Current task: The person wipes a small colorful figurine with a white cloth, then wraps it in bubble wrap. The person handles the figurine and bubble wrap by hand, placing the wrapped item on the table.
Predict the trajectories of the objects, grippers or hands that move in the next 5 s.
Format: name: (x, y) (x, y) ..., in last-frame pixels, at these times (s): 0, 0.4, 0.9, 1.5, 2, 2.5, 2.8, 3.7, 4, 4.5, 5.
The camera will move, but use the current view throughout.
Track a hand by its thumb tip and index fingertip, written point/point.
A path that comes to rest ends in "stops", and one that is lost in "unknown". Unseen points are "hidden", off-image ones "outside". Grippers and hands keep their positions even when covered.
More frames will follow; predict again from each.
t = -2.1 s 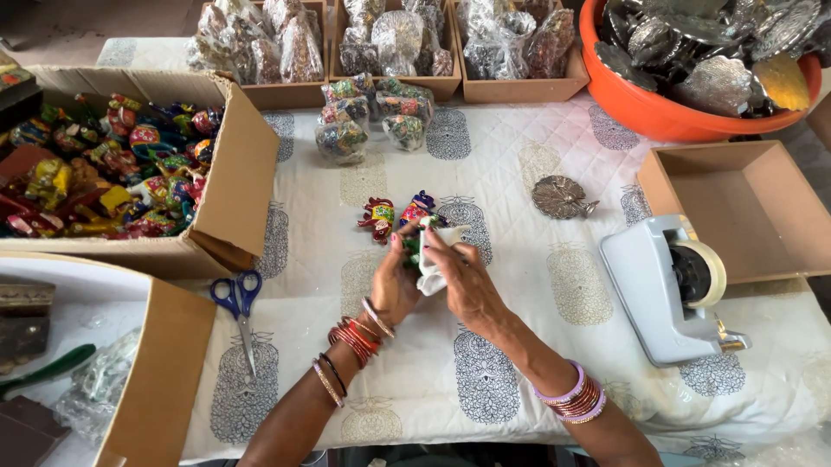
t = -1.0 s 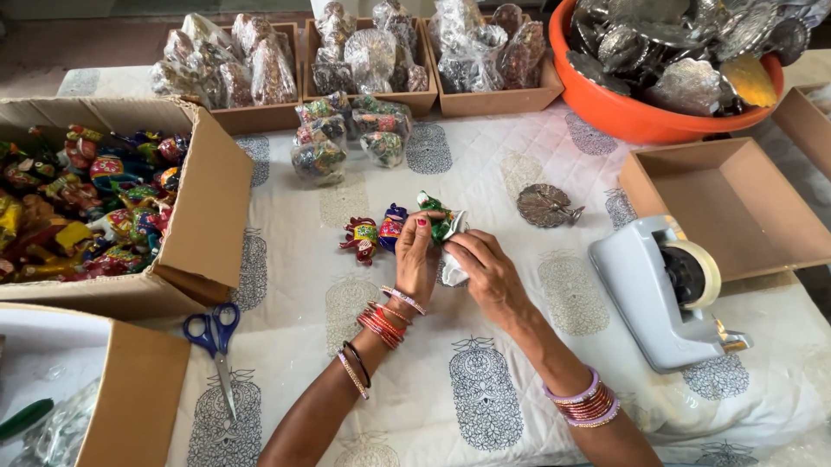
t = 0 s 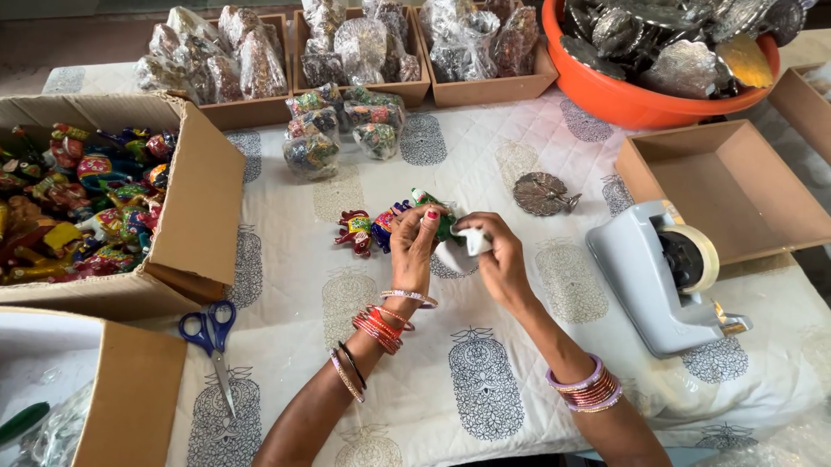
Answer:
green painted elephant figurine: (438, 217) (437, 215) (423, 223) (449, 234) (441, 234) (441, 226) (420, 218) (413, 217) (428, 232) (438, 237) (441, 241)
white wiping cloth: (467, 243) (463, 242) (452, 238) (469, 221) (461, 227) (465, 232) (438, 238) (427, 242) (448, 243) (448, 232) (450, 236)
left hand: (432, 215)/(443, 213) (434, 215)/(443, 212) (415, 217)/(421, 209) (446, 234)/(443, 210) (437, 229)/(438, 212) (425, 224)/(426, 211) (415, 220)/(416, 209) (402, 219)/(420, 214) (411, 217)/(419, 219) (412, 212)/(456, 213) (414, 213)/(460, 211)
right hand: (478, 247)/(460, 232) (471, 249)/(459, 226) (470, 257)/(446, 231) (479, 248)/(469, 204) (472, 251)/(457, 205) (466, 250)/(464, 204) (461, 255)/(444, 221) (454, 262)/(432, 232) (459, 270)/(451, 217) (462, 250)/(455, 218) (459, 249)/(447, 225)

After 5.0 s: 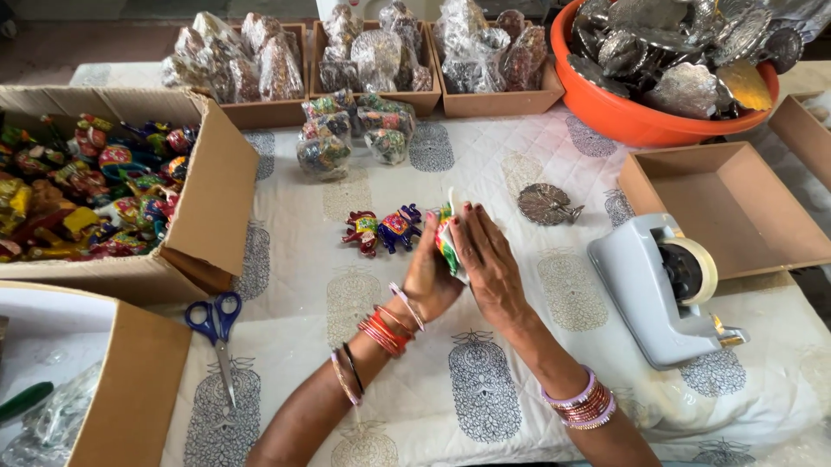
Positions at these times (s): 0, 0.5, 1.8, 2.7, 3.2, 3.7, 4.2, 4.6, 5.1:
green painted elephant figurine: (445, 239) (429, 220) (437, 230) (426, 222) (429, 229) (428, 228) (426, 226) (431, 226) (439, 231)
white wiping cloth: (454, 233) (465, 233) (473, 228) (453, 222) (461, 225) (455, 233) (450, 239) (452, 235) (472, 223)
left hand: (421, 209)/(465, 211) (403, 205)/(433, 208) (415, 219)/(432, 216) (400, 204)/(434, 199) (413, 216)/(430, 201) (412, 220)/(428, 204) (416, 222)/(426, 204) (427, 229)/(432, 212) (442, 236)/(447, 219)
right hand: (462, 248)/(453, 222) (478, 250)/(471, 217) (476, 251)/(478, 207) (466, 256)/(454, 218) (468, 250)/(459, 216) (467, 254)/(457, 218) (462, 266)/(454, 224) (464, 270)/(463, 220) (479, 256)/(467, 216)

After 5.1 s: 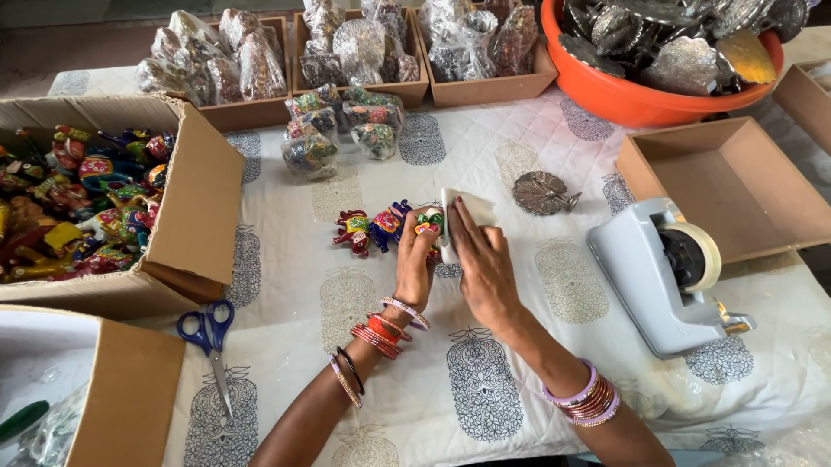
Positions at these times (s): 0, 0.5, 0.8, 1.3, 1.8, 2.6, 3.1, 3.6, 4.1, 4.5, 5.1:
green painted elephant figurine: (428, 227) (435, 229) (415, 222) (422, 228) (430, 254) (428, 262) (423, 262) (411, 254) (405, 245) (421, 244) (432, 233)
white wiping cloth: (461, 218) (465, 222) (438, 245) (436, 257) (477, 238) (452, 256) (442, 253) (437, 250) (429, 256) (446, 264) (449, 227)
left hand: (431, 232)/(436, 214) (435, 234)/(435, 219) (418, 227)/(420, 214) (418, 229)/(425, 224) (417, 231)/(425, 218) (412, 230)/(429, 230) (406, 227)/(421, 229) (384, 216)/(397, 224) (376, 207)/(394, 219) (387, 209)/(405, 227) (414, 217)/(441, 213)
right hand: (470, 251)/(455, 211) (468, 253)/(458, 211) (448, 268)/(440, 233) (449, 267)/(439, 243) (483, 247)/(479, 230) (456, 265)/(447, 238) (453, 264)/(447, 233) (434, 275)/(427, 239) (431, 282)/(424, 243) (452, 272)/(436, 253) (449, 254)/(449, 215)

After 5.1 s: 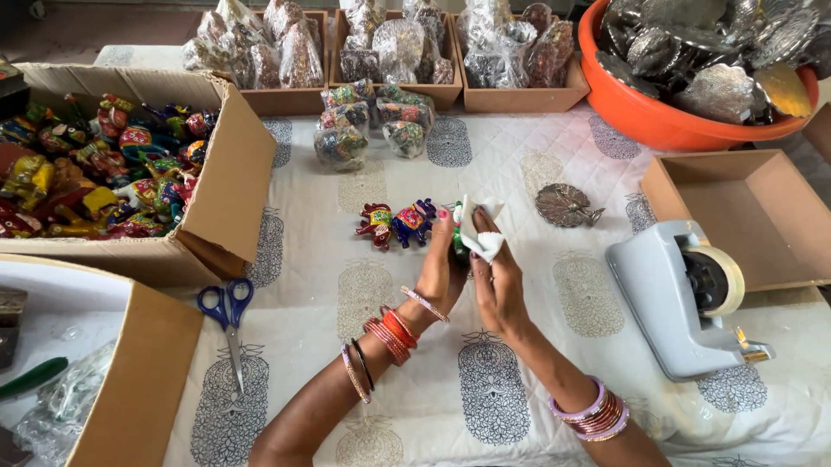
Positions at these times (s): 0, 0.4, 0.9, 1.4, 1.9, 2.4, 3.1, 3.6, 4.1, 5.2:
green painted elephant figurine: (458, 233) (466, 246) (474, 243) (472, 235) (461, 239) (446, 235) (451, 236) (455, 235) (432, 224) (479, 238)
white wiping cloth: (478, 228) (493, 220) (506, 217) (502, 218) (487, 224) (467, 231) (477, 226) (487, 221) (469, 230) (499, 218)
left hand: (444, 216)/(468, 216) (464, 225)/(474, 219) (463, 221)/(484, 216) (458, 216)/(484, 207) (445, 214)/(479, 217) (429, 213)/(462, 217) (447, 214)/(455, 214) (446, 214)/(460, 216) (419, 203)/(437, 210) (468, 228)/(474, 216)
right hand: (475, 255)/(479, 217) (482, 249)/(488, 211) (492, 246)/(498, 210) (490, 245)/(499, 204) (476, 253)/(481, 214) (460, 266)/(463, 225) (474, 255)/(480, 216) (482, 249)/(485, 211) (463, 268)/(464, 247) (503, 237)/(492, 216)

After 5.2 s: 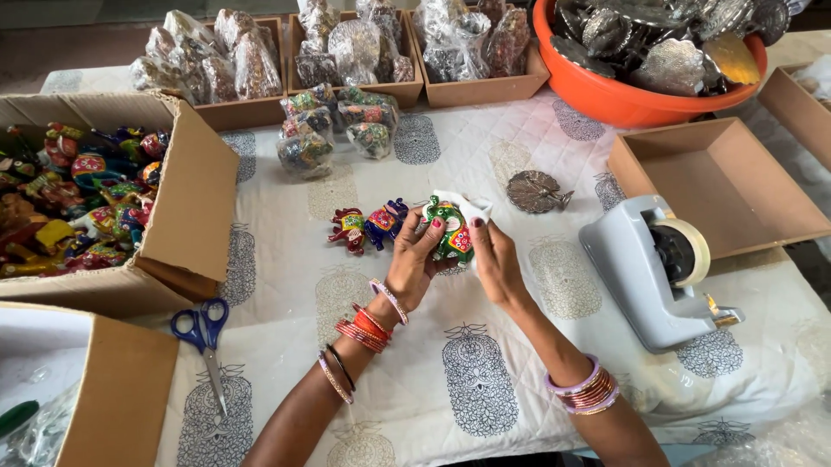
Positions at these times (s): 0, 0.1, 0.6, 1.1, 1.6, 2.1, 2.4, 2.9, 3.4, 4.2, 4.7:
green painted elephant figurine: (448, 232) (437, 225) (442, 230) (441, 230) (437, 232) (431, 230) (452, 242) (438, 246) (428, 247) hidden hidden
white wiping cloth: (466, 210) (461, 212) (460, 213) (461, 214) (453, 216) (446, 218) (465, 235) (451, 213) (437, 215) (432, 229) (429, 227)
left hand: (436, 223)/(441, 210) (429, 219)/(433, 209) (431, 220)/(438, 205) (427, 222)/(435, 206) (427, 223)/(438, 211) (423, 223)/(429, 214) (433, 231)/(440, 221) (422, 219)/(438, 219) (410, 218)/(440, 225) (404, 223)/(440, 221) (405, 227)/(438, 222)
right hand: (472, 229)/(459, 208) (459, 239)/(455, 210) (463, 237)/(458, 213) (461, 238)/(455, 212) (454, 240)/(450, 209) (448, 246)/(443, 215) (470, 226)/(453, 211) (454, 237)/(446, 208) (443, 249)/(442, 211) (427, 271)/(424, 232) (431, 270)/(423, 230)

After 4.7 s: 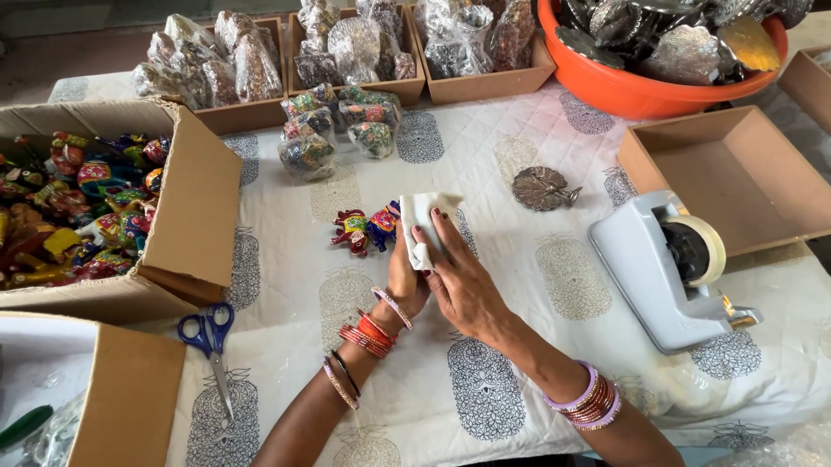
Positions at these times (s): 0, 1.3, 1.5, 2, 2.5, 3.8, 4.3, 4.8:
green painted elephant figurine: hidden (438, 241) hidden hidden hidden hidden hidden (410, 241)
white wiping cloth: (425, 223) (450, 230) (417, 227) (414, 227) (424, 215) (428, 216) (415, 220) (417, 218)
left hand: (402, 223)/(436, 216) (424, 222)/(439, 218) (403, 221)/(439, 222) (398, 216)/(433, 215) (409, 219)/(429, 217) (406, 221)/(433, 216) (404, 218)/(433, 216) (395, 216)/(426, 209)
right hand: (428, 267)/(418, 226) (452, 234)/(445, 211) (426, 260)/(422, 222) (423, 258)/(419, 221) (434, 248)/(435, 207) (435, 251)/(430, 224) (427, 256)/(425, 218) (427, 255)/(427, 217)

